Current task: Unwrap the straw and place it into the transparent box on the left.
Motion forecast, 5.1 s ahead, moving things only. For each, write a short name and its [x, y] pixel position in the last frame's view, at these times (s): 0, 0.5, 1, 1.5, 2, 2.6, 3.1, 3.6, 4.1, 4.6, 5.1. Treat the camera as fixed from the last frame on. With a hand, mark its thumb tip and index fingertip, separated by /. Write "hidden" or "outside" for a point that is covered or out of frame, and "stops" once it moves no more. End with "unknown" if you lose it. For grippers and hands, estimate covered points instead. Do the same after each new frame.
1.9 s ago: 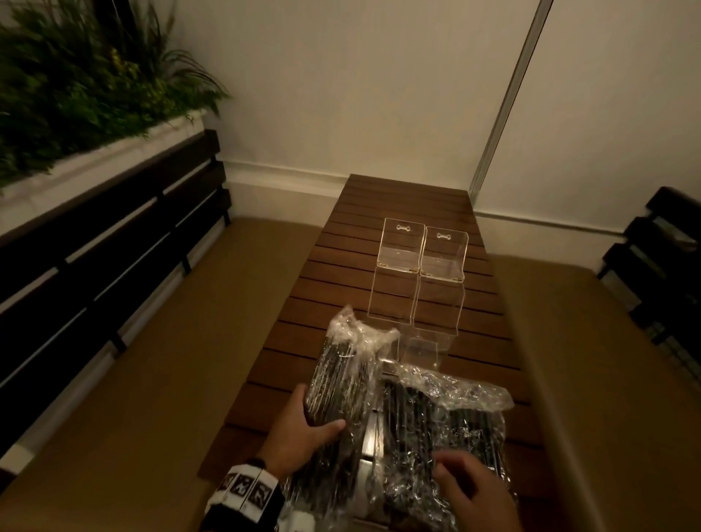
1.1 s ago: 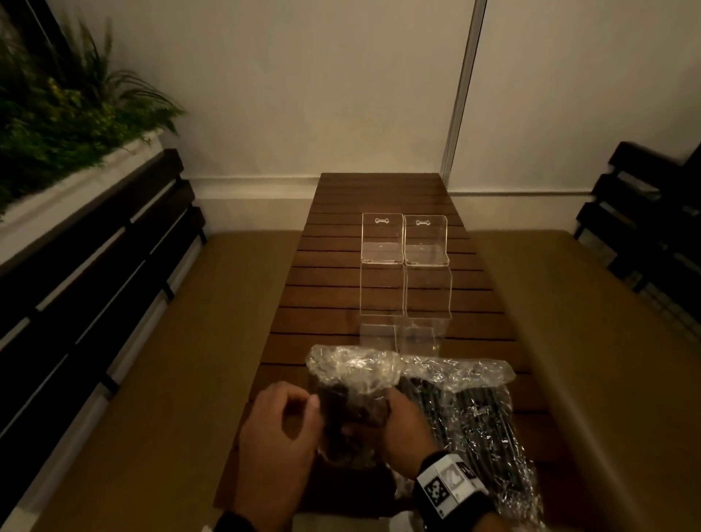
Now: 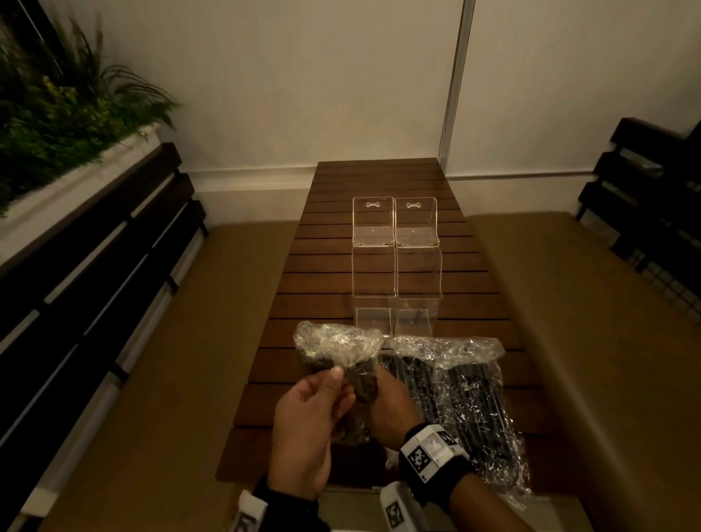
plastic pack of black straws: [344, 375] [347, 374] [345, 387] [342, 379] [338, 370] [333, 371] [331, 339] [337, 337] [337, 346] [334, 350] [341, 346]
left hand: [338, 371]/[342, 372] [346, 371]/[346, 374] [329, 322]/[330, 326] [326, 338]/[296, 279] [347, 379]/[325, 328] [335, 390]/[325, 337] [347, 347]/[320, 294] [348, 347]/[326, 306] [343, 369]/[329, 315] [354, 357]/[329, 313] [348, 359]/[329, 321]
right hand: [340, 390]/[346, 380] [336, 395]/[342, 379] [333, 407]/[340, 370] [335, 403]/[341, 370] [341, 404]/[363, 328] [318, 384]/[338, 331] [322, 355]/[336, 318] [318, 349]/[338, 296] [320, 361]/[341, 326] [328, 375]/[338, 366] [320, 359]/[339, 321]

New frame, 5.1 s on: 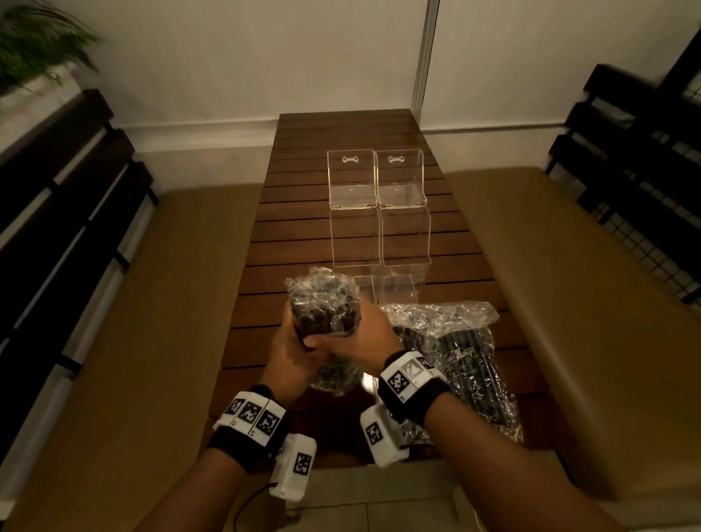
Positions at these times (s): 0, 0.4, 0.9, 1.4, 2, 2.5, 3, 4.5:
plastic pack of black straws: [328, 325] [330, 326] [329, 318] [328, 321] [330, 322] [328, 325] [321, 329] [309, 325]
left hand: [336, 339]/[311, 296] [349, 355]/[331, 298] [368, 325]/[285, 264] [362, 331]/[285, 265] [352, 332]/[320, 287] [345, 331]/[316, 289] [339, 334]/[313, 299] [343, 331]/[287, 284]
right hand: [305, 342]/[323, 296] [314, 350]/[328, 319] [337, 350]/[341, 353] [327, 357]/[331, 337] [333, 340]/[334, 300] [340, 312]/[336, 294] [332, 311]/[331, 286] [317, 296]/[315, 298]

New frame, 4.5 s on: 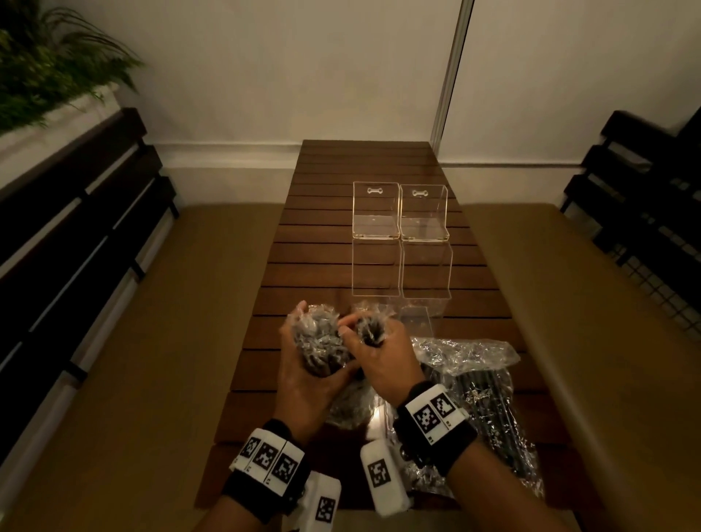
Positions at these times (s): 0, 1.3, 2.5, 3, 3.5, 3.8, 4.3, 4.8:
bunch of wrapped black straws: [371, 332] [361, 312] [431, 191] [401, 230] [387, 268] [384, 272] [382, 273] [375, 270]
left hand: [364, 365]/[309, 311] [360, 355]/[325, 313] [337, 328]/[338, 323] [340, 333]/[342, 325] stops
right hand: [340, 328]/[339, 330] [336, 306]/[331, 307] [456, 128]/[453, 122] [407, 196]/[406, 191] [382, 241]/[382, 246] [371, 246]/[381, 237] [371, 248]/[407, 214] [408, 310]/[415, 283]

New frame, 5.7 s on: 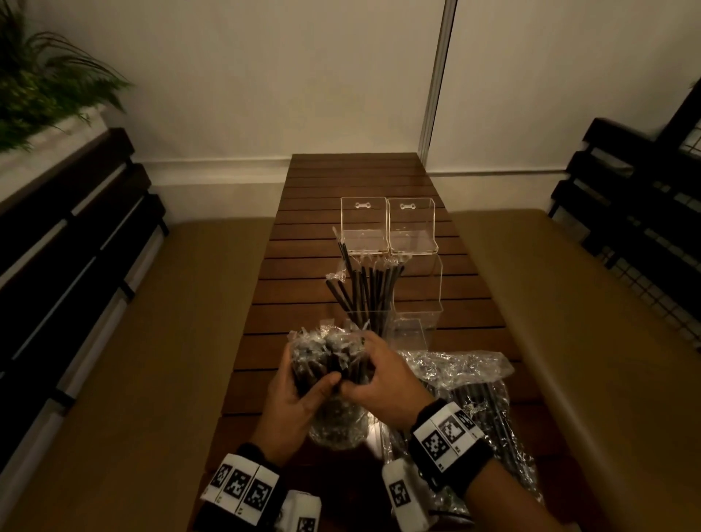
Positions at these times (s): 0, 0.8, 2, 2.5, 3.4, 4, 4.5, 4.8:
plastic pack of black straws: [331, 378] [324, 368] [327, 354] [328, 353] [329, 353] stops
bunch of wrapped black straws: hidden [357, 344] [383, 272] [432, 184] [376, 244] [371, 272] hidden hidden
left hand: [339, 377]/[318, 334] [338, 362]/[323, 332] [339, 348]/[328, 326] [336, 350]/[327, 326] [339, 351]/[328, 327] [343, 353]/[331, 327] [344, 349]/[329, 325] [346, 348]/[329, 324]
right hand: [330, 380]/[332, 347] [335, 353]/[333, 330] [373, 226]/[374, 234] [455, 110]/[456, 119] [357, 229]/[363, 223] [348, 232]/[360, 209] [388, 202]/[389, 197] [367, 305]/[361, 289]

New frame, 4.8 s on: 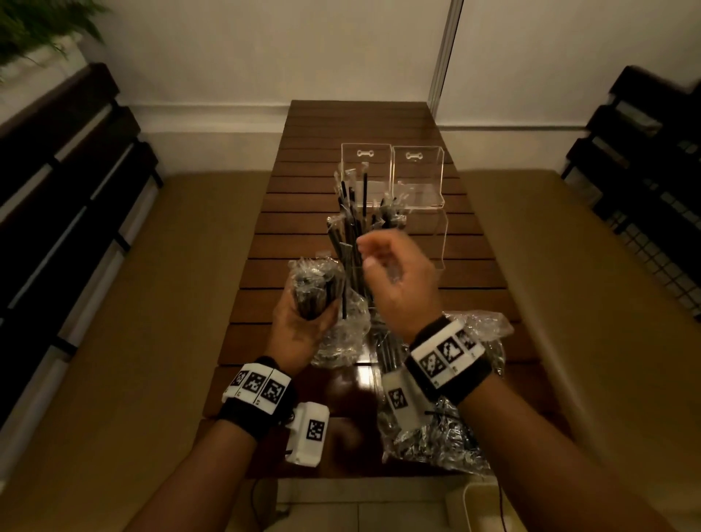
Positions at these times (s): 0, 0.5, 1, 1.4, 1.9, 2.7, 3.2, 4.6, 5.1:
bunch of wrapped black straws: hidden hidden hidden [353, 272] [349, 268] [361, 254] [382, 208] [407, 148] [375, 190]
left hand: [343, 302]/[325, 278] [335, 308]/[321, 277] [336, 308]/[315, 271] [348, 300]/[335, 271] [344, 296]/[331, 271] [343, 298]/[339, 276] [345, 296]/[342, 274] [338, 302]/[339, 283] [339, 301]/[339, 283]
right hand: [365, 256]/[359, 240] [309, 315]/[321, 262] [315, 308]/[317, 271] [339, 285]/[334, 267] [340, 269]/[333, 258] [346, 250]/[346, 245] [357, 171]/[363, 178] [403, 69]/[410, 89] [352, 149]/[358, 163]

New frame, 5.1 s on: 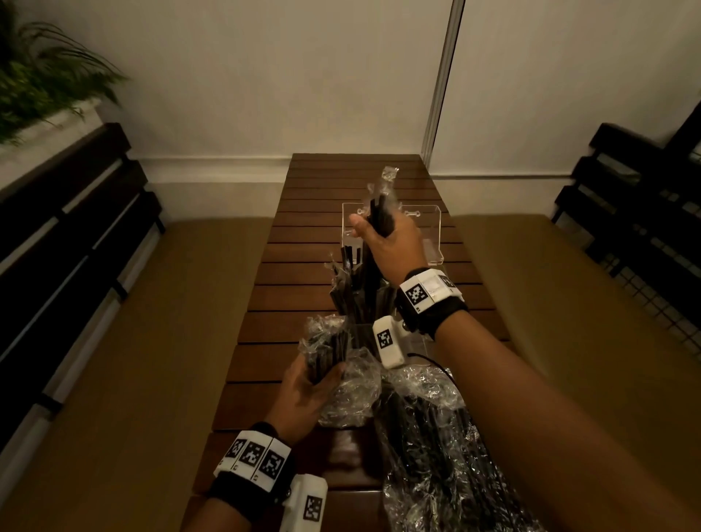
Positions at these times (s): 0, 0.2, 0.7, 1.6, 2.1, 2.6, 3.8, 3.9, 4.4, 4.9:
plastic pack of black straws: [337, 369] [338, 369] [338, 368] [337, 370] [337, 370] [331, 364] [334, 360] [333, 361] [329, 356] [322, 352]
bunch of wrapped black straws: [376, 252] [372, 265] [371, 287] hidden hidden hidden hidden hidden hidden hidden
left hand: [341, 365]/[341, 345] [342, 365]/[343, 345] [342, 367]/[341, 349] [340, 367]/[342, 347] [339, 368]/[341, 349] [343, 363]/[343, 345] [343, 366]/[338, 338] [338, 365]/[334, 338] [339, 358]/[339, 340] [332, 352]/[333, 333]
right hand: [353, 215]/[359, 226] [346, 236]/[354, 245] [343, 221]/[355, 184] [346, 224]/[347, 196] [340, 243]/[346, 257] [330, 345]/[339, 311] [335, 356]/[332, 343] [334, 352]/[329, 334] [332, 339]/[329, 325] [325, 331]/[322, 325]

